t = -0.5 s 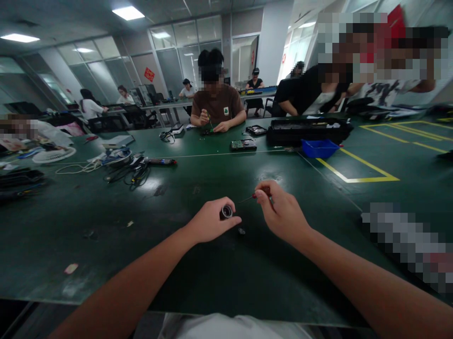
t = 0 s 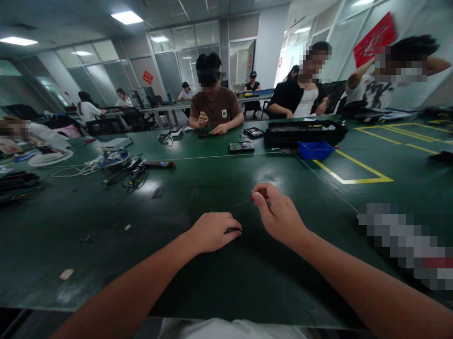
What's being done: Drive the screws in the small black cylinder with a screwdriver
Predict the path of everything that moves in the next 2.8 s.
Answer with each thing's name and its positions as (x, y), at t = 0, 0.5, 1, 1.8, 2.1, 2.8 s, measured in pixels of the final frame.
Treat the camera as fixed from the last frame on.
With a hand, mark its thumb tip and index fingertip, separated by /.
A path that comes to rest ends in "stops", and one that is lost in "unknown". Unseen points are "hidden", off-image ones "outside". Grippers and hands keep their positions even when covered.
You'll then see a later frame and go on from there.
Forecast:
small black cylinder with silver rim: (231, 230) (210, 206) (184, 190) (167, 190) (164, 192) (162, 192)
thin red-handled screwdriver: (251, 199) (255, 194) (257, 191) (254, 193) (255, 193) (253, 198)
left hand: (239, 234)/(243, 231) (214, 198)/(221, 196) (187, 184)/(190, 179) (166, 187)/(169, 178) (164, 189)/(166, 180) (163, 188)/(166, 181)

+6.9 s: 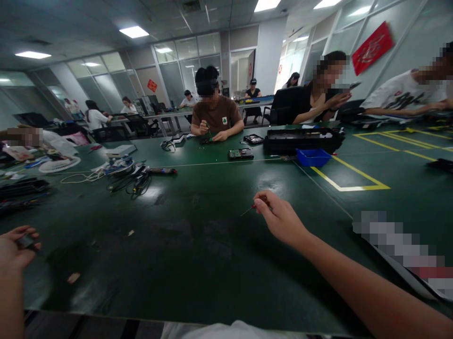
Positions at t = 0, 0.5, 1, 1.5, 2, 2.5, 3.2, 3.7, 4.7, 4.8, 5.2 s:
small black cylinder with silver rim: hidden hidden hidden (177, 188) (229, 215) stops

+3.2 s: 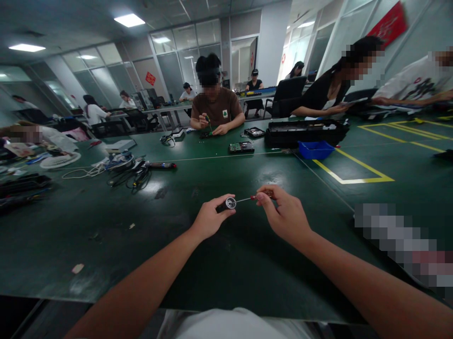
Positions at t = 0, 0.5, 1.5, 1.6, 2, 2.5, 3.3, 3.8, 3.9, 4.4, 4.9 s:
thin red-handled screwdriver: (253, 198) (255, 197) (251, 202) (251, 202) (251, 202) (248, 202) (248, 202) (250, 201) (250, 202) (257, 192) (264, 181)
small round metal insert: (231, 203) (231, 204) (232, 205) (232, 205) (232, 205) (232, 205) (229, 204) (230, 204) (230, 204) (231, 201) (256, 196)
right hand: (258, 194)/(256, 194) (260, 192)/(257, 193) (256, 200)/(251, 196) (256, 200)/(251, 196) (255, 200)/(250, 197) (251, 196)/(246, 197) (252, 198)/(249, 195) (254, 195)/(249, 193) (253, 195)/(248, 198) (263, 181)/(259, 188) (271, 177)/(267, 176)

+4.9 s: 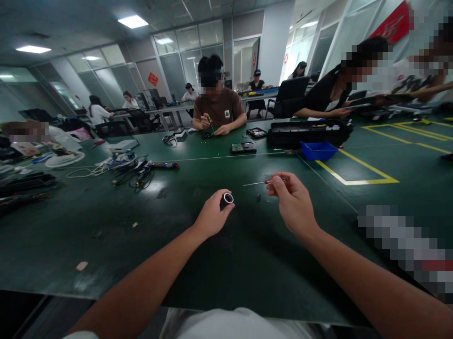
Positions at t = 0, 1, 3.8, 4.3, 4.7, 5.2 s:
small black cylinder with silver rim: (226, 200) (247, 183) hidden hidden (72, 201) (200, 186)
thin red-handled screwdriver: (266, 182) (275, 176) (266, 181) (266, 181) (264, 187) (265, 185)
left hand: (232, 205)/(232, 194) (252, 187)/(249, 187) unknown
right hand: (274, 178)/(269, 177) (283, 179)/(278, 172) (272, 182)/(268, 177) (273, 181)/(268, 176) (270, 183)/(266, 180) (264, 187)/(261, 180)

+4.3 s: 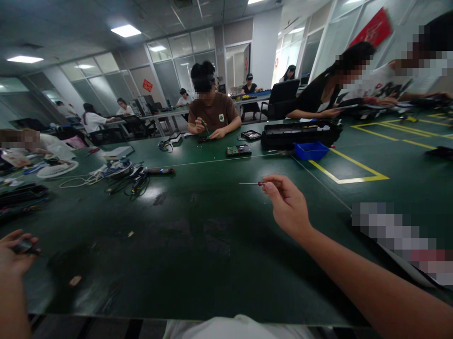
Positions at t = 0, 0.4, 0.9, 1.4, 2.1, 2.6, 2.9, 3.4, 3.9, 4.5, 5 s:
small black cylinder with silver rim: hidden (64, 213) (196, 191) (225, 210) stops
thin red-handled screwdriver: (260, 184) (259, 190) (259, 188) (254, 200) (249, 200) (249, 203) (249, 206) stops
right hand: (267, 184)/(262, 179) (264, 186)/(261, 183) (259, 190)/(255, 183) (253, 197)/(253, 196) (252, 197)/(255, 198) (250, 207)/(245, 201) (251, 202)/(247, 202) (251, 203)/(244, 197) (250, 205)/(244, 193) (248, 207)/(243, 197) (249, 205)/(245, 201)

